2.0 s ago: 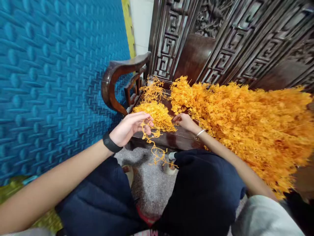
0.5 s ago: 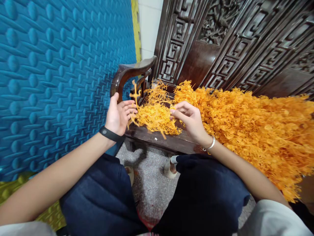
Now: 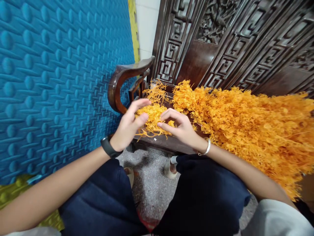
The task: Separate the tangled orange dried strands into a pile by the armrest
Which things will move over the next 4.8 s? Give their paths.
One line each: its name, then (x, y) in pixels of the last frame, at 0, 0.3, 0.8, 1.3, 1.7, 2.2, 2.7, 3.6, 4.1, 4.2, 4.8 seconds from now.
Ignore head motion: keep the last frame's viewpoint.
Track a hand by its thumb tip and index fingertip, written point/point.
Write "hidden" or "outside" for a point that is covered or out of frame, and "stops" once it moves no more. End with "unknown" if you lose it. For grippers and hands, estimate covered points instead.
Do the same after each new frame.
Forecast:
thin bare orange branching strand: (147, 131) (145, 123) (134, 117) (136, 126) (137, 129) (169, 161) (148, 135) (161, 128) (164, 132) (166, 129) (167, 90)
left hand: (147, 111)/(151, 101) (164, 127)/(163, 119) (158, 122)/(159, 129) (159, 124)/(158, 130) (161, 133)/(160, 139) (171, 157)/(165, 164) (141, 117)/(146, 120) (163, 137)/(164, 141) (167, 141)/(166, 142) (166, 142)/(171, 136) (148, 170)/(148, 169)
right hand: (159, 125)/(162, 126) (158, 123)/(159, 122) (159, 116)/(161, 119) (158, 115)/(161, 119) (165, 102)/(165, 103) (176, 117)/(178, 118) (179, 125)/(180, 123) (184, 104)/(167, 110) (177, 111)/(171, 114) (179, 108)/(173, 110) (181, 81)/(179, 76)

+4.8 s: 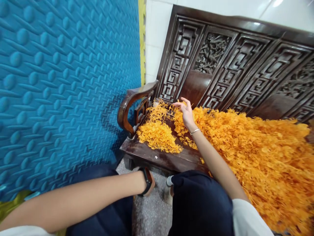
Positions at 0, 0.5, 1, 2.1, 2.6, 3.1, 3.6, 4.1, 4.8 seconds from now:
thin bare orange branching strand: (169, 110) (161, 96) (162, 109) hidden hidden hidden hidden hidden hidden
leafy orange sprig: hidden hidden hidden hidden (196, 110) (216, 104) (219, 117) (228, 120) (208, 128)
left hand: (147, 193)/(148, 191) (159, 203)/(160, 191) (157, 202)/(160, 188) (160, 195)/(160, 184) (170, 186)/(168, 179) (195, 133)/(189, 118) (195, 130)/(200, 118) (198, 128)/(198, 109) (191, 132)/(199, 116)
right hand: (182, 104)/(180, 99) (170, 88)/(168, 86) (170, 107)/(167, 105) (189, 122)/(190, 116) (210, 97)/(206, 98) (246, 90)/(235, 91) (229, 114)/(223, 116) (248, 115)/(242, 116) (201, 135)/(215, 138)

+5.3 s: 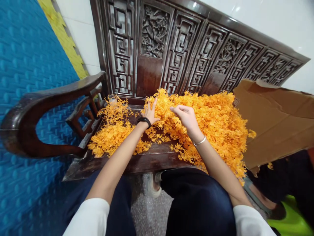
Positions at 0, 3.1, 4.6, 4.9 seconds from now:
leafy orange sprig: (168, 110) (179, 110) (193, 111) (183, 103)
left hand: (159, 120)/(156, 100) (165, 122)/(159, 96) (166, 112)/(161, 101) (167, 111)/(160, 101)
right hand: (171, 108)/(178, 116) (187, 112)/(188, 116) (192, 96)/(199, 108) (192, 102)/(198, 112)

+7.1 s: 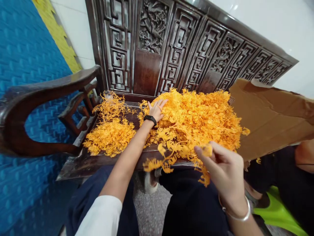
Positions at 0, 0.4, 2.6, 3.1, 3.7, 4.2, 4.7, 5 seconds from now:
leafy orange sprig: (179, 149) (176, 162) hidden hidden (243, 28) (205, 11) (158, 110) (150, 202)
left hand: (162, 113)/(168, 100) (163, 113)/(171, 102) (158, 116)/(161, 101) (159, 118)/(159, 103) (160, 118)/(157, 109) (145, 84)/(150, 87) (124, 14)/(179, 44) (166, 132)/(155, 179)
right hand: (196, 149)/(212, 164) (196, 176)/(208, 196) unknown

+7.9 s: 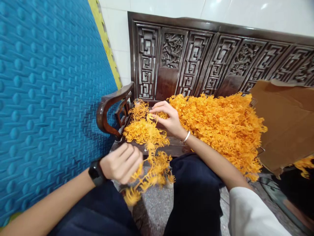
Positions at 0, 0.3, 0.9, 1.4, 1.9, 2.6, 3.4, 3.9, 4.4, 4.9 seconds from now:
leafy orange sprig: (151, 164) (143, 145) (136, 158) (140, 148) (135, 154) (136, 157) (141, 163) (141, 159) stops
left hand: (142, 163)/(145, 155) (131, 124)/(135, 120) (146, 134)/(145, 136) (146, 134)/(145, 128) (144, 129)/(145, 134) (146, 134)/(146, 140) (149, 136)/(149, 142) (147, 135)/(147, 140) (145, 132)/(142, 135) (144, 133)/(143, 135)
right hand: (154, 116)/(151, 114) (147, 120)/(144, 116) (151, 131)/(146, 121) (148, 129)/(148, 126) (144, 127)/(146, 125) (142, 131)/(146, 131) (157, 118)/(157, 119) (164, 133)/(163, 132) (151, 125)/(152, 131) (143, 134)/(146, 132)

